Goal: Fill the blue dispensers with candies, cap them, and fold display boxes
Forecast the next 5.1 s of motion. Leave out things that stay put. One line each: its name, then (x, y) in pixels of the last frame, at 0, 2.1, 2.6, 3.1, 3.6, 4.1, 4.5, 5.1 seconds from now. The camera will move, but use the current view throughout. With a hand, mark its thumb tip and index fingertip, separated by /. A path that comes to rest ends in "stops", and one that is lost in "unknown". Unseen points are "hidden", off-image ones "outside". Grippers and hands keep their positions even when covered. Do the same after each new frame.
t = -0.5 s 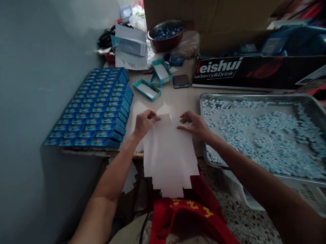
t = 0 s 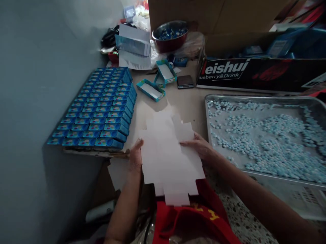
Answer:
blue and white cardboard display box: (171, 157) (176, 163) (169, 164) (164, 146) (164, 138) (161, 142) (162, 142) (166, 136)
left hand: (144, 136)/(148, 132) (166, 132)/(167, 132) (174, 136)/(172, 132) (184, 156)/(181, 151) (167, 146)/(166, 150) (168, 155)/(165, 151) (165, 152)/(162, 150) (166, 124)/(169, 128)

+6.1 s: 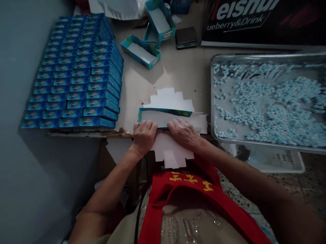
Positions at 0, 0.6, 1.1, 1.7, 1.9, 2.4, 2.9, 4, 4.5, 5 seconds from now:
blue and white cardboard display box: (167, 119) (173, 141) (183, 140) (184, 145) (186, 143) (188, 141) (186, 145) (163, 7) (166, 10) (166, 10)
blue and white cardboard display box: (172, 146) (172, 146) (172, 146) (172, 146) (172, 146) (172, 146) (172, 146) (169, 126) (169, 122) (174, 127)
left hand: (161, 128)/(156, 130) (168, 116)/(165, 106) (163, 119)/(169, 115) (166, 125)/(169, 123) (167, 122)/(168, 120) (174, 119)/(173, 122) (174, 122)/(174, 121) (157, 105)/(154, 93) (154, 98)/(152, 97) (143, 107)/(150, 102)
right hand: (167, 128)/(170, 128) (185, 139)/(184, 142) (187, 118)/(183, 110) (186, 121)/(182, 120) (186, 120)/(182, 119) (189, 121)/(186, 114) (183, 122)/(181, 120) (187, 18)/(186, 33) (179, 106)/(178, 86) (186, 105)/(185, 99)

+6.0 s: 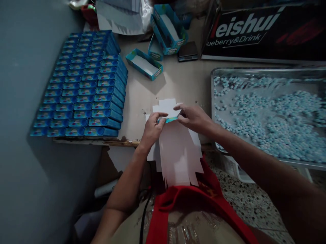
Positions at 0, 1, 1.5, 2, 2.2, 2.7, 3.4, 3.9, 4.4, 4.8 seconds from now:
blue and white cardboard display box: (177, 150) (164, 141) (165, 130) (166, 128) (167, 129) (166, 130) (167, 136) (169, 132) (167, 126) (167, 129)
left hand: (164, 119)/(166, 116) (170, 118)/(166, 108) (171, 147)/(166, 146) (169, 131)/(163, 139) (170, 132)/(163, 139) (169, 143)/(166, 141) (162, 146)/(164, 146) (163, 115)/(167, 121) (161, 130)/(158, 133) (165, 140)/(158, 134)
right hand: (180, 117)/(174, 110) (181, 116)/(182, 116) (190, 128)/(193, 133) (189, 117)/(196, 120) (182, 138)/(181, 130) (182, 139)/(181, 138) (184, 154)/(179, 149) (187, 134)/(181, 135) (175, 130)/(168, 127) (175, 132)/(171, 132)

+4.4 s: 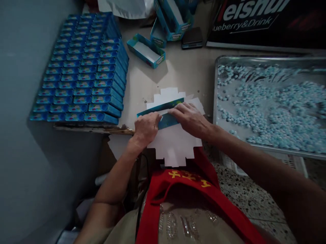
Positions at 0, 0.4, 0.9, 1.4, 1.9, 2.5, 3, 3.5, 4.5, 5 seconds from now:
blue and white cardboard display box: (166, 114) (166, 117) (170, 121) (169, 120) (172, 126) (181, 143) (183, 143) (185, 150) (185, 147) (172, 139)
left hand: (160, 118)/(157, 122) (164, 128)/(158, 123) (163, 131)/(163, 121) (161, 129)/(159, 130) (167, 142)/(163, 139) (166, 121)/(164, 115) (172, 126)/(171, 120) (179, 127)/(179, 123) (175, 123)/(174, 123) (167, 117)/(164, 105)
right hand: (174, 118)/(167, 115) (174, 119)/(170, 120) (178, 129)/(172, 124) (171, 129)/(173, 129) (175, 137)/(174, 139) (187, 132)/(186, 134) (191, 124)/(187, 111) (189, 124)/(184, 123) (184, 122)/(182, 123) (189, 113)/(189, 114)

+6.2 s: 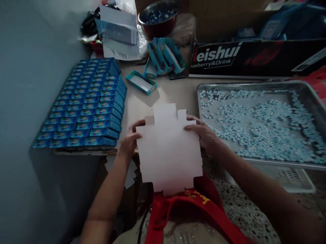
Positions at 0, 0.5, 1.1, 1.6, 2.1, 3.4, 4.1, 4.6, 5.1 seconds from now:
blue and white cardboard display box: (170, 150) (170, 150) (171, 157) (174, 160) (163, 142) (163, 136) (168, 144) (163, 132) (164, 133)
left hand: (144, 130)/(146, 122) (163, 125)/(157, 120) (162, 129)/(162, 125) (158, 133)/(159, 131) (166, 139)/(164, 126) (164, 148)/(162, 147) (156, 139)/(154, 145) (156, 145)/(157, 140) (160, 145)/(156, 143)
right hand: (184, 126)/(182, 120) (171, 124)/(169, 122) (169, 125)/(168, 125) (167, 132)/(165, 131) unknown

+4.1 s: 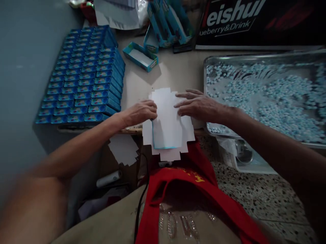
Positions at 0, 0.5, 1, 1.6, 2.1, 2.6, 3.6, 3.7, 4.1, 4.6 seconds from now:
blue and white cardboard display box: (167, 122) (162, 109) (163, 112) (162, 135) (169, 141) (168, 143) (163, 148) (163, 147) (157, 142) hidden
left hand: (155, 116)/(152, 123) (154, 122)/(155, 118) (159, 124)/(155, 122) (166, 116)/(161, 108) (161, 119)/(165, 116) (160, 121)/(162, 119) (155, 124)/(155, 122) (153, 125)/(154, 124) (148, 113)/(147, 109) (156, 103)/(151, 91)
right hand: (185, 111)/(179, 116) (168, 115)/(164, 117) (170, 122)/(168, 122) (180, 130)/(177, 135) (182, 121)/(186, 107) (178, 123)/(172, 119) (163, 123)/(163, 122) (161, 123)/(162, 122) (164, 113)/(163, 113) unknown

